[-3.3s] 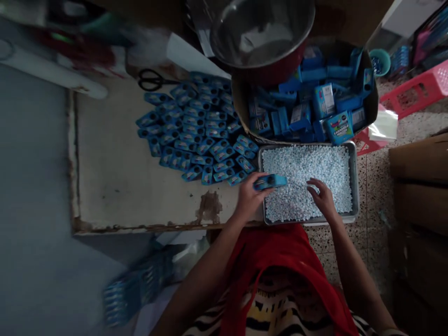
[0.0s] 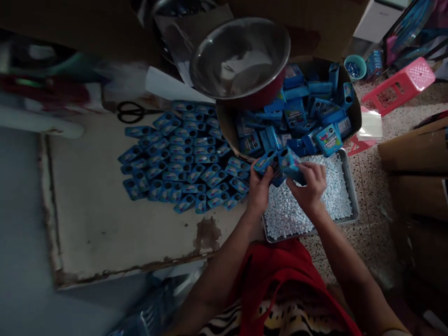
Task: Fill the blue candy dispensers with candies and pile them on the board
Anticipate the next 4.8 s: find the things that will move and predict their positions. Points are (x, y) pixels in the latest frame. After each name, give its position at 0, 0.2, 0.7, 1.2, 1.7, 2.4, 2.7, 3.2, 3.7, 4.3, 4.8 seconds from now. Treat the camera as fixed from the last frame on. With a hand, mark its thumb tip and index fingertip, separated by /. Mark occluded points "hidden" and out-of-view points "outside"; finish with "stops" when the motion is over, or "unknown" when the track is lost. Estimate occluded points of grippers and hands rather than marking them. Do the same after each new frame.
blue candy dispenser: (267, 165) (268, 178) (271, 204) (274, 197) (296, 187) (284, 189) (287, 179) (286, 186) (289, 188) (289, 190) (281, 185)
blue candy dispenser: (291, 165) (289, 175) (280, 210) (279, 204) (302, 195) (289, 197) (291, 190) (292, 197) (293, 199) (295, 201) (287, 197)
right hand: (290, 175)/(292, 169) (279, 189)/(276, 179) (277, 213)/(280, 195) (335, 206)/(338, 197) (316, 186)/(312, 183) (320, 200)/(311, 188) (300, 238)/(296, 229) (305, 211)/(304, 201) (315, 183)/(308, 183) (328, 183)/(312, 185) (307, 201)/(305, 191)

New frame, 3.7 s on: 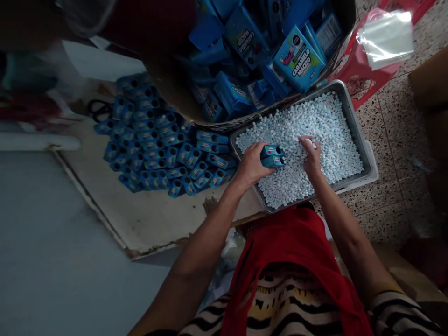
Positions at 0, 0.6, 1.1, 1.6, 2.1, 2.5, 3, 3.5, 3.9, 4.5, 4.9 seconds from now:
blue candy dispenser: (272, 151) (269, 152) (254, 148) (257, 154) (262, 157) (262, 158) (256, 159) (258, 164) (272, 153) (267, 145) (271, 147)
blue candy dispenser: (273, 161) (271, 164) (256, 159) (258, 164) (261, 168) (261, 168) (255, 170) (257, 174) (271, 163) (272, 158) (272, 158)
left hand: (271, 169)/(271, 148) (279, 171)/(269, 147) (267, 163)/(252, 142) (270, 172)/(249, 148) (265, 170)/(261, 152) (267, 171)/(260, 151) (265, 174)/(253, 153) (264, 179)/(255, 161) (287, 172)/(272, 145) (276, 149)/(267, 136) (282, 153)/(275, 139)
right hand: (303, 137)/(297, 140) (300, 125)/(283, 137) (290, 161)/(289, 150) (286, 152)/(294, 150) (277, 132)/(272, 149) (270, 136)/(262, 151) (287, 125)/(293, 121) (294, 136)/(295, 144) (307, 134)/(301, 140) (307, 115)/(300, 125) (290, 106)/(284, 128)

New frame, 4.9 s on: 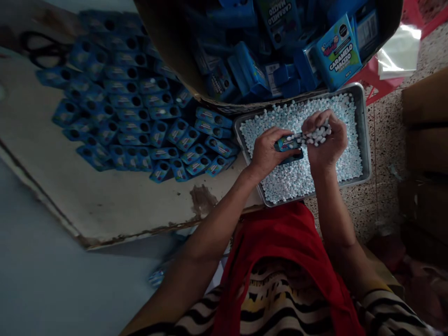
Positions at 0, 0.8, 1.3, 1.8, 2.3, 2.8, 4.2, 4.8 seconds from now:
blue candy dispenser: (288, 143) (295, 134) (306, 138) (299, 131) (298, 122) (302, 127) (229, 182) (229, 182)
left hand: (300, 150)/(294, 135) (303, 144)/(299, 127) (313, 145)/(309, 130) (306, 140)/(303, 126) (303, 128)/(298, 115) (308, 135)/(307, 120) (272, 168)/(257, 154) (281, 163)/(287, 151)
right hand: (332, 107)/(316, 127) (367, 101)/(341, 122) (364, 106)/(341, 127) (330, 140)/(331, 143) (319, 147)/(319, 145) (333, 133)/(341, 129) (324, 138)/(326, 132) (325, 134)/(317, 137)

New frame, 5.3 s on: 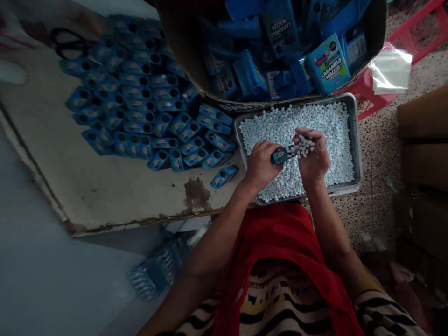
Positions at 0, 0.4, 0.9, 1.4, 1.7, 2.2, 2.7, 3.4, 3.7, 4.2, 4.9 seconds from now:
blue candy dispenser: (283, 155) (275, 151) (270, 152) (264, 156) (268, 157) (259, 151) (263, 153) (261, 152) (244, 157) (202, 166) (157, 175)
left hand: (278, 161)/(284, 149) (276, 156)/(278, 145) (274, 158)/(272, 146) (270, 160)/(270, 149) (272, 159)/(273, 150) (268, 158)/(263, 146) (268, 160)/(266, 147) (269, 160)/(264, 147) (259, 163)/(250, 151) unknown
right hand: (320, 136)/(303, 137) (325, 136)/(323, 143) (310, 149)/(309, 149) (282, 160)/(272, 160) (282, 157)/(271, 156) (286, 163)/(291, 152) (284, 158)/(280, 153) (299, 161)/(301, 159) (294, 159)/(298, 154) (306, 156)/(305, 157) (299, 158)/(299, 158)

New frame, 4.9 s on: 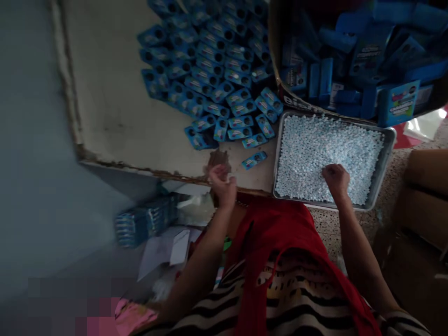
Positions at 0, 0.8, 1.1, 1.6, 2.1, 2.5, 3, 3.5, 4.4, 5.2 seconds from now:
blue candy dispenser: hidden (183, 162) (180, 151) (173, 125) stops
blue candy dispenser: hidden hidden hidden (316, 77) (325, 79) (317, 134) (313, 145) (311, 156) (311, 171) (312, 153)
blue candy dispenser: hidden hidden hidden (325, 83) (350, 87) (336, 134) (350, 162) (316, 166) (309, 183) (309, 162)
left hand: (229, 175)/(217, 166) (180, 163)/(166, 168) unknown

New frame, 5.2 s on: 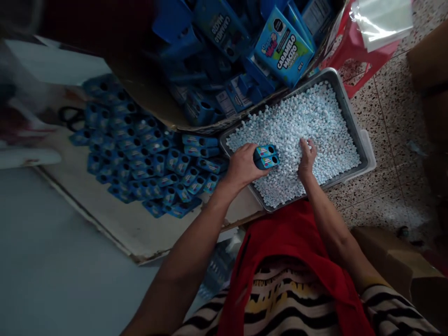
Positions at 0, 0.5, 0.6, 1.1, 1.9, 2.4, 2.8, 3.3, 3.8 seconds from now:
blue candy dispenser: (265, 151) (261, 157) (263, 156) (273, 156) (258, 152) (260, 150) (256, 151) (259, 154) (263, 154)
blue candy dispenser: (268, 161) (264, 167) (265, 166) (277, 166) (261, 162) (265, 160) (262, 162) (264, 165) (267, 164)
left hand: (268, 169)/(261, 153) (269, 171)/(264, 150) (271, 169)/(265, 149) (276, 169)/(269, 149) (262, 169)/(255, 153) (274, 163)/(256, 143) (271, 166)/(252, 146) (274, 172)/(254, 147) (269, 166)/(258, 147)
right hand: (303, 139)/(299, 137) (280, 141)/(270, 152) (272, 144)/(262, 154) (309, 136)/(289, 139) (257, 142)/(260, 146) (292, 156)/(284, 148) (275, 180)/(281, 160) (296, 136)/(294, 137) (261, 136)/(252, 145)

